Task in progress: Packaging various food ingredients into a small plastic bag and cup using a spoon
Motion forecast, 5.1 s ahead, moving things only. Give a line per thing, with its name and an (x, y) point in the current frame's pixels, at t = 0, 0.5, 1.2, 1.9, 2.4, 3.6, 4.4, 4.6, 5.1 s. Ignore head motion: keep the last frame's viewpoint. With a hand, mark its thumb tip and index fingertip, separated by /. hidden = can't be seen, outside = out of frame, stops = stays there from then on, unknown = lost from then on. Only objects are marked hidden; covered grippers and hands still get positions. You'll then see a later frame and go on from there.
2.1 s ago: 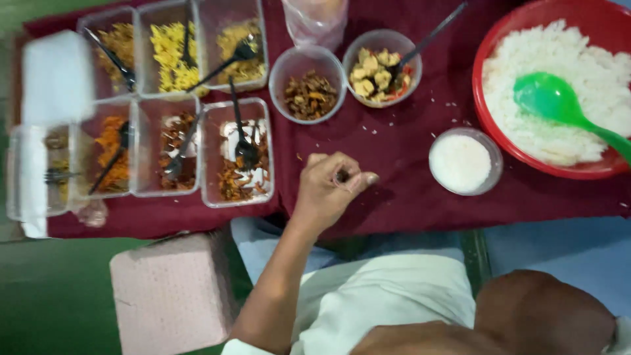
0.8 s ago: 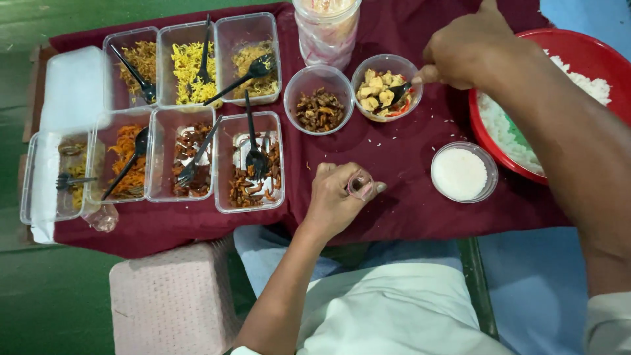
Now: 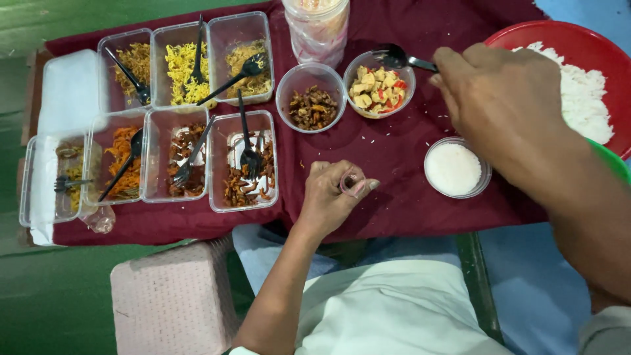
black plastic spork: (424, 65) (388, 84) (364, 90) (340, 97) (353, 94) (344, 92) (343, 103) stops
small clear plastic bag: (353, 183) (350, 182) (349, 182) (329, 176) (323, 163) stops
left hand: (376, 183)/(358, 188) (374, 182)/(359, 187) (373, 182)/(359, 186) (353, 171)/(343, 171) (350, 153)/(341, 160) stops
right hand: (438, 75)/(460, 85) (407, 85)/(408, 90) (329, 132)/(333, 131) (323, 99)/(322, 96) (346, 91)/(340, 91) (346, 84)/(341, 87) (345, 93)/(339, 95) (341, 94)/(336, 97) (353, 89)/(344, 97)

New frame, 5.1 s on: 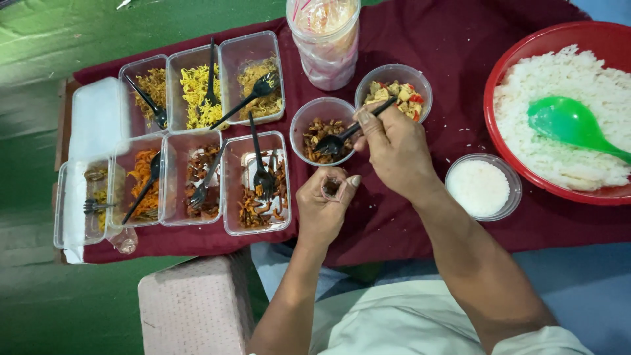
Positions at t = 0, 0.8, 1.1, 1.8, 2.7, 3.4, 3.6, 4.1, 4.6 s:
black plastic spork: (356, 126) (366, 119) (376, 115) (383, 120) (354, 158) (345, 172) (338, 174) (350, 158) (354, 152)
left hand: (358, 176)/(348, 184) (359, 179)/(348, 184) (360, 178)/(349, 185) (359, 177)/(345, 189) (359, 179)/(343, 176) (351, 180)/(342, 178) (347, 185)/(340, 179) (339, 186)/(336, 174) (355, 193)/(340, 170)
right hand: (363, 113)/(355, 120) (381, 108)/(368, 112) (391, 99)/(378, 106) (398, 98)/(388, 109) (353, 144)/(344, 151) (338, 171)/(330, 161) (333, 175)/(323, 165) (343, 160)/(336, 156) (351, 153)/(345, 151)

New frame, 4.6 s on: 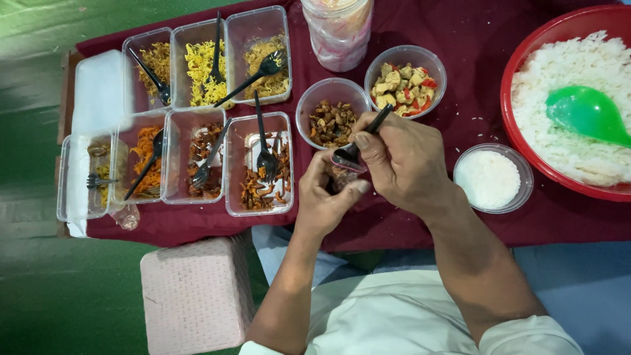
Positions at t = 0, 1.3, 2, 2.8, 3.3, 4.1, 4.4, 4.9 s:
black plastic spork: (364, 134) (365, 146) (367, 146) (361, 103) (358, 110) (367, 106) stops
left hand: (361, 178)/(347, 155) (356, 179)/(348, 175) (354, 177)/(346, 169) (359, 174)/(351, 173) (354, 167)/(347, 169) (357, 167)/(348, 171) (359, 168)/(349, 173) (361, 170)/(352, 175)
right hand: (361, 134)/(354, 132) (361, 144)/(353, 143) (361, 140)/(355, 141) (358, 105)/(358, 101) (351, 109)/(350, 112) (367, 99)/(363, 99) (369, 102)/(365, 103) (370, 102)/(367, 103)

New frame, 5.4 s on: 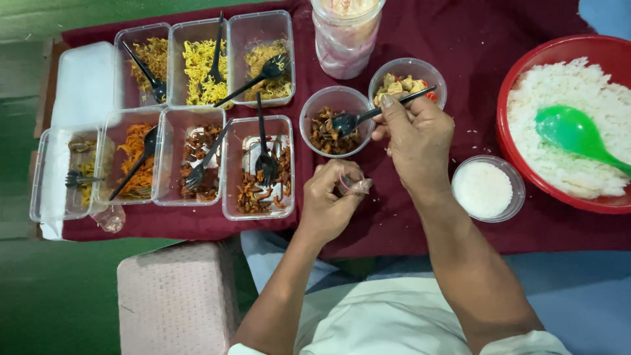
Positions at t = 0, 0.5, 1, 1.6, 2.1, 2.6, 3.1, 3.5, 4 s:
black plastic spork: (383, 108) (387, 106) (400, 104) (441, 145) (402, 175) (373, 211) (389, 215) (414, 226) (454, 154)
small clear plastic bag: (353, 184) (361, 174) (362, 177) (359, 180) (359, 183) (359, 196) (369, 201) (372, 207) (364, 208)
left hand: (368, 179)/(360, 183) (376, 178)/(371, 175) (375, 183)/(371, 175) (373, 184)/(365, 184) (373, 188)/(366, 183) (385, 206)/(370, 192) (385, 211)/(380, 199) (386, 214)/(381, 207) (384, 206)/(372, 209)
right hand: (386, 100)/(384, 103) (391, 97)/(389, 101) (403, 92)/(401, 97) (452, 132)/(449, 136) (405, 167)/(404, 167) (370, 209)/(366, 208) (381, 212)/(383, 210) (402, 222)/(403, 218) (458, 149)/(453, 144)

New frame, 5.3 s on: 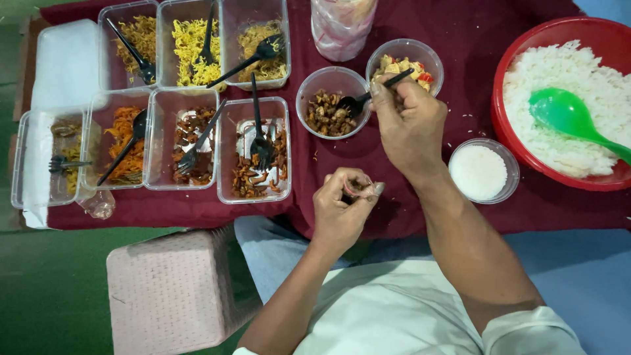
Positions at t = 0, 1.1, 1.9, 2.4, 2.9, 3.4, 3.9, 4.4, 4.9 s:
black plastic spork: (375, 92) (385, 90) (394, 87) (403, 96) (434, 130) (425, 163) (422, 185) (422, 186) (431, 117)
right hand: (376, 86)/(374, 87) (392, 80)/(388, 81) (403, 73)/(400, 86) (412, 80)/(408, 91) (448, 112)/(440, 116) (433, 158)/(426, 154) (418, 185)/(416, 177) (426, 186)/(425, 177) (437, 114)/(429, 111)

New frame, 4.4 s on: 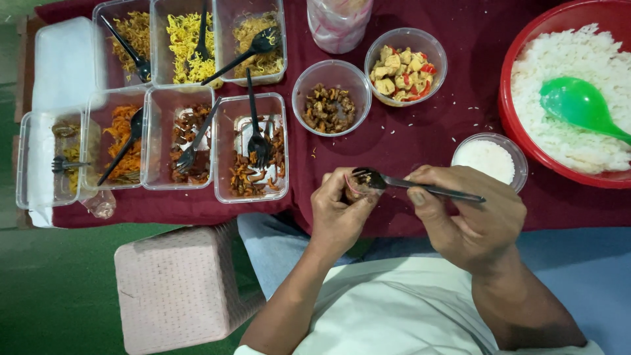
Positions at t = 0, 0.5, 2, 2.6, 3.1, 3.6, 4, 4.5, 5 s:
black plastic spork: (416, 186) (425, 114) (371, 93) (371, 94) (379, 91) (390, 103) (437, 134) (435, 168) (426, 189)
right hand: (420, 187)/(420, 177) (431, 110)/(423, 107) (374, 89)/(373, 88) (377, 86)/(373, 85) (385, 79)/(382, 82) (399, 89)/(396, 93) (452, 119)/(447, 121) (443, 161)/(439, 157) (421, 197)/(420, 185)

